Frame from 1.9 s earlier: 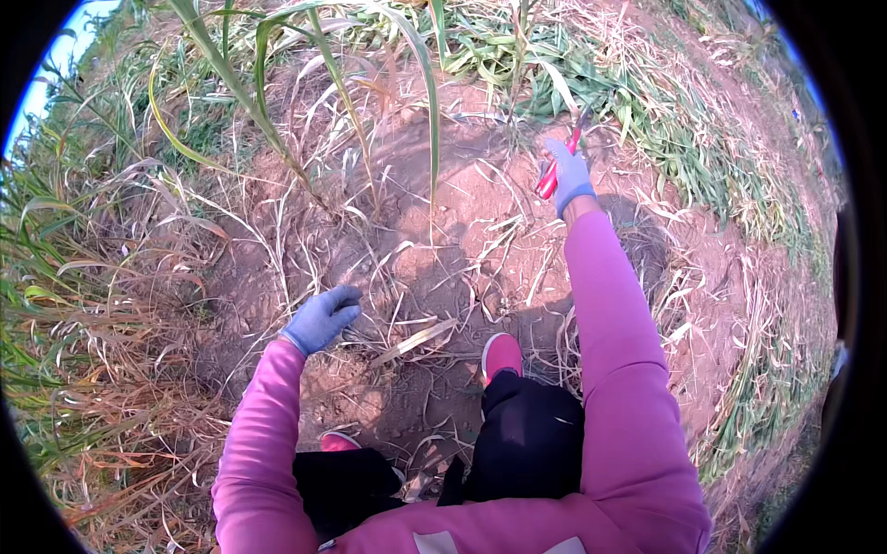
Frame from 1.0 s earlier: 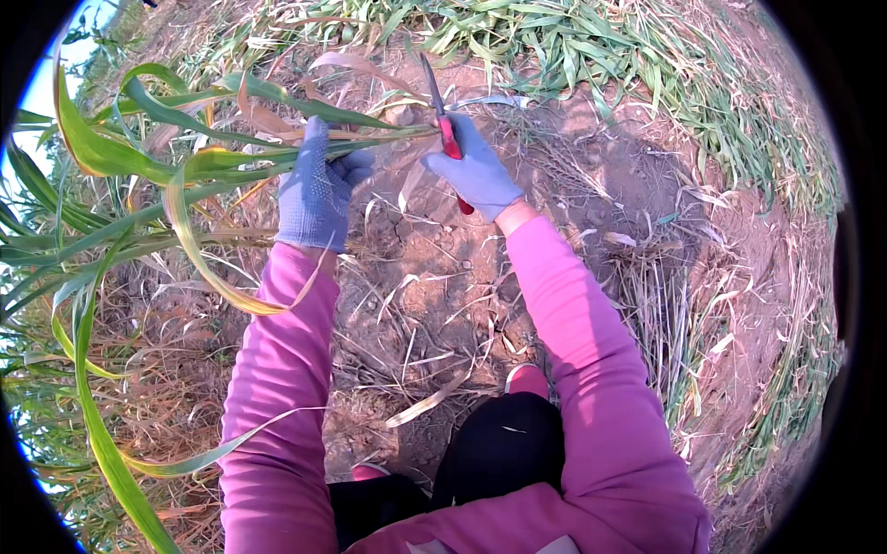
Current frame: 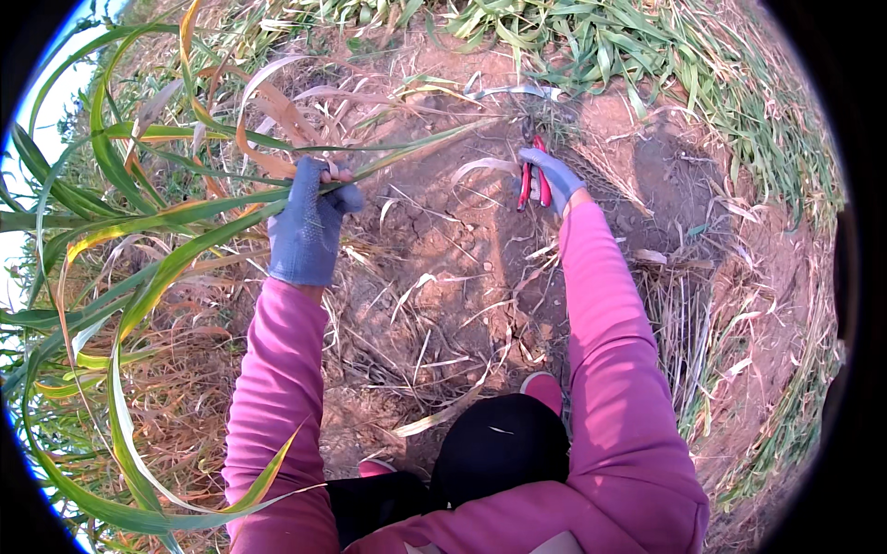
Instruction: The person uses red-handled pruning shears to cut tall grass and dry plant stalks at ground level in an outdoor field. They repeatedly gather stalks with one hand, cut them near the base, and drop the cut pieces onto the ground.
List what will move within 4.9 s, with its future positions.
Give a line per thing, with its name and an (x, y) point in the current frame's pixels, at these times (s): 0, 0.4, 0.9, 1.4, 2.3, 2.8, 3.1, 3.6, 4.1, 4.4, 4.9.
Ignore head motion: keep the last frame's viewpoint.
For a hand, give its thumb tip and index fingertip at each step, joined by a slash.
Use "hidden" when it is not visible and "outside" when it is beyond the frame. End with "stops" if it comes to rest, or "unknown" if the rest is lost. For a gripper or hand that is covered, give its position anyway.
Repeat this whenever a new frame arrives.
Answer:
red-handled pruning shears: (534, 158) (535, 182) (423, 293) (418, 290) (411, 304) (406, 325) (379, 307) (363, 282) (421, 354) (409, 275) (377, 280)
bunch of green leafy stalks: (256, 198) (199, 226) (195, 251) (208, 235) (181, 218) (164, 245) (163, 248) (166, 241) (162, 266) (175, 275) (181, 302)
left hand: (312, 163)/(321, 176) (237, 192)/(252, 210) (230, 245)/(234, 212) (227, 221)/(252, 234) (202, 206)/(207, 203) (183, 229)/(191, 235) (183, 228)/(190, 232) (187, 225)/(197, 228) (177, 257)/(187, 261) (191, 268)/(208, 274) (200, 301)/(209, 293)
right hand: (525, 150)/(521, 158) (524, 174)/(517, 180) (413, 290)/(409, 300) (406, 283)/(405, 293) (395, 305)/(397, 315) (393, 327)/(393, 337) (362, 311)/(371, 318) (344, 273)/(350, 285) (406, 366)/(416, 369) (391, 294)/(402, 273) (359, 291)/(365, 275)

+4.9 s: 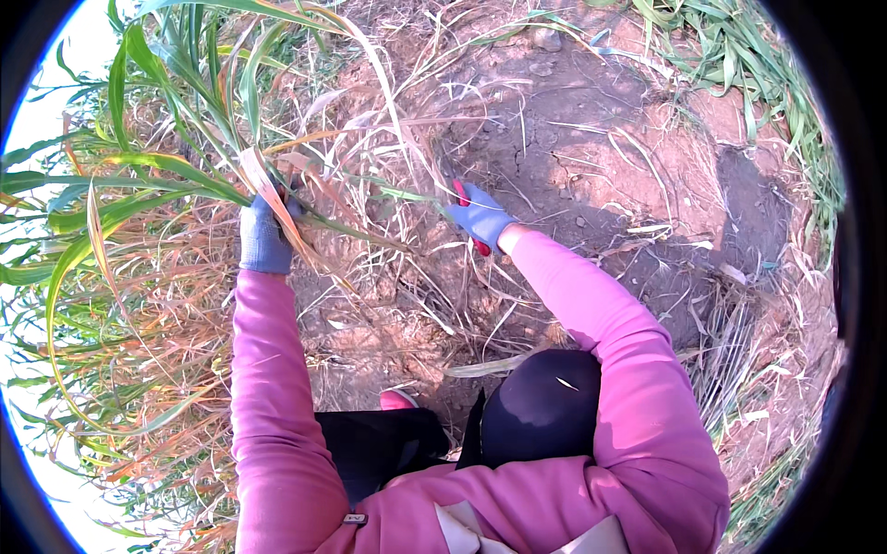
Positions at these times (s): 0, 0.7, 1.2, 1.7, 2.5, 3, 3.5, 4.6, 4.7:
red-handled pruning shears: (464, 202) (483, 236) (520, 234) (482, 196) (528, 316) (577, 357) hidden hidden hidden
bunch of green leafy stalks: (243, 177) (503, 151) (303, 140) (304, 149) (225, 191) (249, 118) (720, 450) (662, 463) (662, 463)
left hand: (265, 181)/(277, 175) (519, 197)/(523, 182) (343, 151)/(346, 157) (341, 156)/(342, 158) (240, 195)/(240, 186) (232, 165)/(233, 141) (657, 549)/(685, 546) (390, 434)/(398, 403) (384, 435)/(391, 404)
right hand: (445, 208)/(452, 194) (442, 198)/(451, 190) (529, 242)/(539, 218) (496, 192)/(499, 187) (524, 342)/(534, 319) (568, 367)/(591, 347) (577, 397)/(598, 374) (616, 474)/(635, 469) (616, 473)/(634, 469)

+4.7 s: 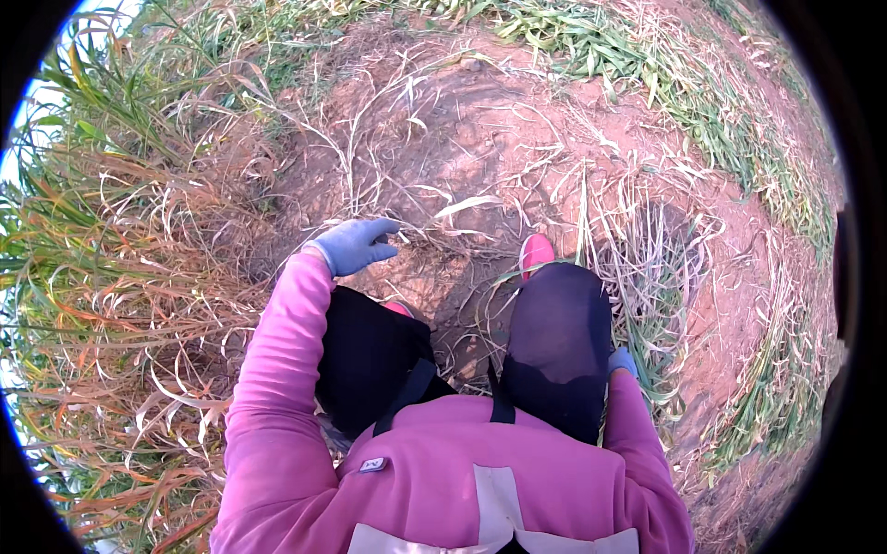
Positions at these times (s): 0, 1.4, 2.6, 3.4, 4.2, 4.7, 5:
red-handled pruning shears: hidden (231, 293) (349, 175) (320, 262) (341, 196) (379, 234) (366, 228)
bunch of thin dry stalks: (346, 159) (346, 159) (346, 159) (254, 230) (251, 246) (234, 239) (229, 243)
left hand: (391, 252)/(394, 230) (220, 296)/(238, 275) (270, 311)/(274, 301) (299, 300)/(275, 259) (303, 299)/(298, 307) (276, 313)/(275, 317) (274, 320)/(272, 326)
right hand: (604, 361)/(618, 354) (242, 323)/(245, 279) (334, 179)/(342, 179) (330, 271)/(323, 259) (343, 211)/(345, 198) (369, 239)/(380, 246) (355, 235)/(369, 242)

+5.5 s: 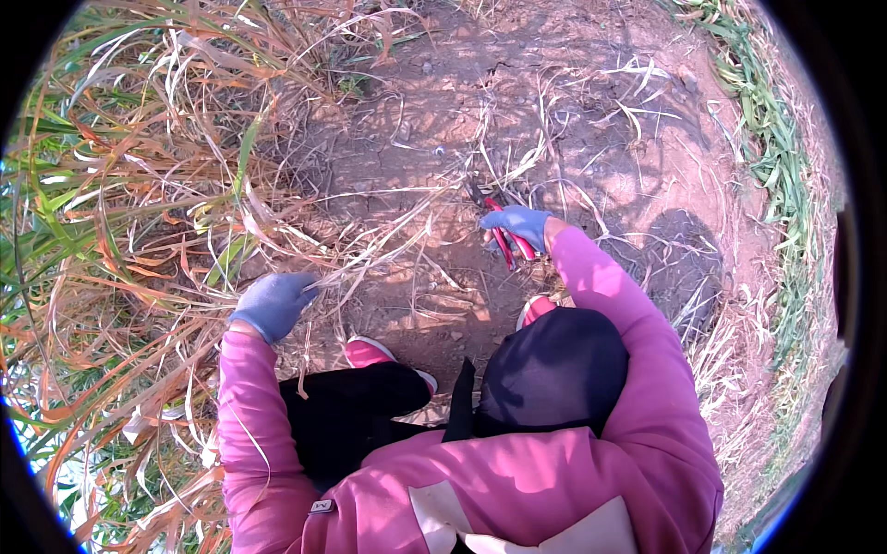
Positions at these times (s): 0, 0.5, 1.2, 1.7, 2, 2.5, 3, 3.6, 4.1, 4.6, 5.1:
red-handled pruning shears: (500, 222) (500, 240) (501, 239) (495, 244) (478, 228) (608, 254) (547, 263) (376, 466) (420, 429) (533, 421) (481, 416)
bunch of thin dry stalks: (330, 280) (310, 293) (313, 295) (321, 298) (355, 310) (242, 229) (183, 274) (333, 405) (368, 378) (355, 314) (466, 408)
left hand: (318, 291)/(311, 286) (294, 304)/(289, 300) (297, 305)/(294, 300) (308, 308)/(300, 303) (364, 315)/(361, 307) (238, 245)/(244, 249) (176, 312)/(208, 324) (356, 469)/(379, 446) (381, 437)/(402, 409) (388, 368)/(400, 346) (461, 429)/(474, 398)
right hand: (482, 221)/(488, 234) (482, 239)/(489, 248) (485, 248)/(490, 246) (484, 252)/(487, 253) (470, 233)/(467, 235) (602, 271)/(592, 264) (554, 293)/(549, 261) (366, 491)/(358, 451) (415, 446)/(402, 413) (487, 427)/(499, 402) (468, 445)/(475, 405)

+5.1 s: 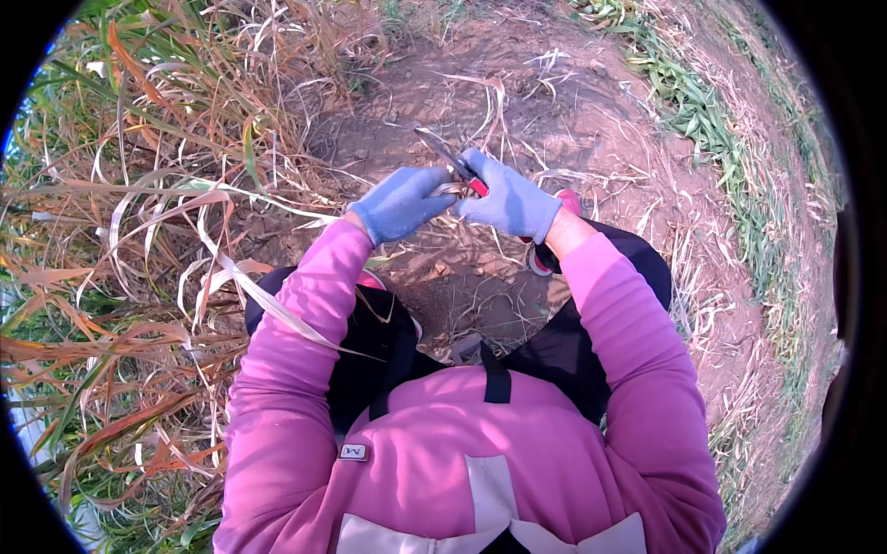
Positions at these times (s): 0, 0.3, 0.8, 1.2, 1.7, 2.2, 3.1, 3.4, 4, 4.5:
red-handled pruning shears: (462, 169) (503, 138) (582, 133) (614, 233) (696, 257) (754, 310) (714, 285) (657, 249) (551, 326) (641, 191)
bunch of thin dry stalks: (450, 180) (459, 134) (525, 88) (610, 151) (698, 206) (776, 289) (730, 221) (616, 183) (370, 50) (441, 67)
left hand: (450, 198)/(455, 177) (447, 155)/(450, 123) (416, 224)/(405, 204) (353, 179)/(345, 180) (437, 142)/(430, 124) (511, 229)/(510, 217) (646, 159)/(660, 184) (529, 56)/(565, 68) (383, 65)/(370, 73) (418, 90)/(421, 67)
right hand: (458, 204)/(456, 171) (483, 142)/(484, 138) (593, 88)/(578, 96) (613, 169)/(610, 180) (721, 221)/(719, 226) (784, 300)/(779, 297) (759, 257)/(755, 250) (685, 229)/(673, 212) (548, 342)/(518, 335) (626, 183)/(638, 172)

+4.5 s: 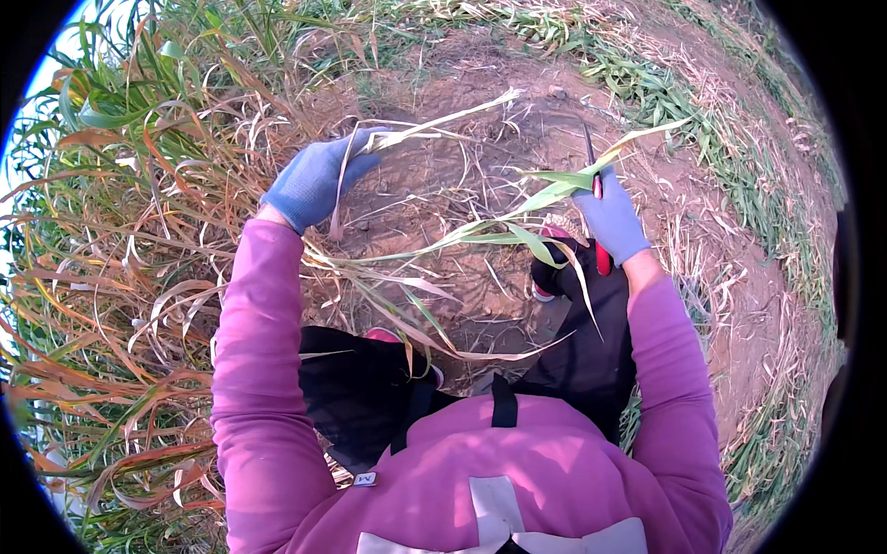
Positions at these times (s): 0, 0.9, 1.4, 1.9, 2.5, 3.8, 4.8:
red-handled pruning shears: (597, 191) (493, 211) (494, 223) (483, 238) (500, 195) (773, 263) (753, 340)
bunch of thin dry stalks: (388, 138) (407, 181) (418, 185) (418, 185) (328, 154) (732, 267) (689, 311)
left hand: (374, 161)/(375, 142) (397, 192)/(395, 180) (407, 198)/(408, 184) (407, 197)/(405, 185) (333, 165)/(329, 163) (401, 199)/(409, 197) (408, 222)/(411, 219)
right hand: (579, 188)/(591, 175) (511, 224)/(504, 197) (511, 232)/(502, 208) (498, 250)/(496, 227) (498, 213)/(508, 197) (765, 267)/(767, 272) (743, 331)/(739, 335)

